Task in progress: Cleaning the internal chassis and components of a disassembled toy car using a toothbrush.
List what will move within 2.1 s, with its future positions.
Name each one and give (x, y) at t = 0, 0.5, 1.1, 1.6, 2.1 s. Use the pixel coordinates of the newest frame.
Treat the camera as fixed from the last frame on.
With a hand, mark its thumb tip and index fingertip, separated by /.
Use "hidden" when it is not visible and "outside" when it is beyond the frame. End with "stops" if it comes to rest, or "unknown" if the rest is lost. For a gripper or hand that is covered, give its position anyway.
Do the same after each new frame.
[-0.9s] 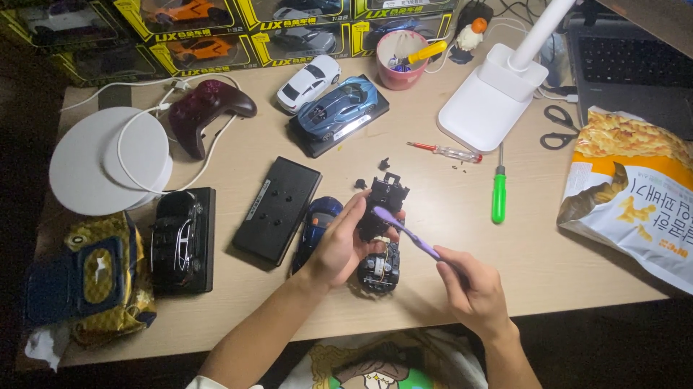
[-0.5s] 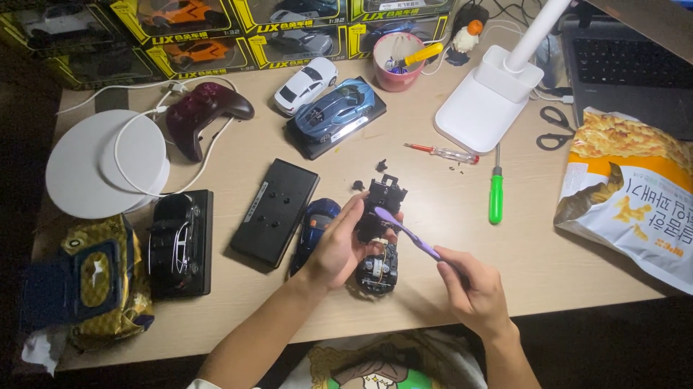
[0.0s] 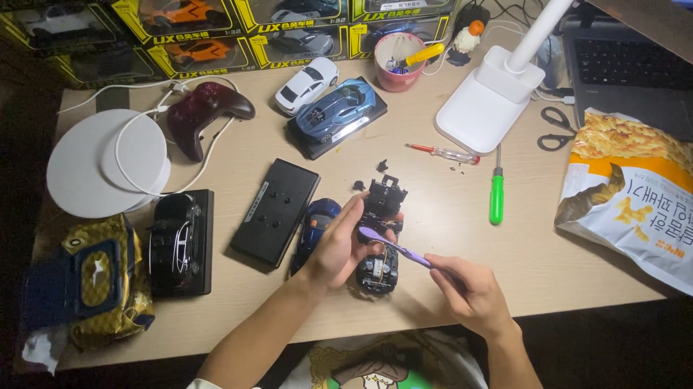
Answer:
purple and black toothbrush: (410, 255) (414, 252) (492, 241) (487, 233) (490, 234)
black toy car interior frame: (382, 206) (383, 207) (365, 201) (386, 224) (399, 267)
left hand: (362, 200)/(387, 201) (362, 200)/(389, 201) (348, 192)/(381, 203) (373, 213)/(383, 214) (400, 243)/(397, 256)
right hand: (435, 274)/(426, 260) (441, 274)/(432, 258) (512, 266)/(516, 253) (490, 250)/(503, 233) (412, 283)/(409, 243)

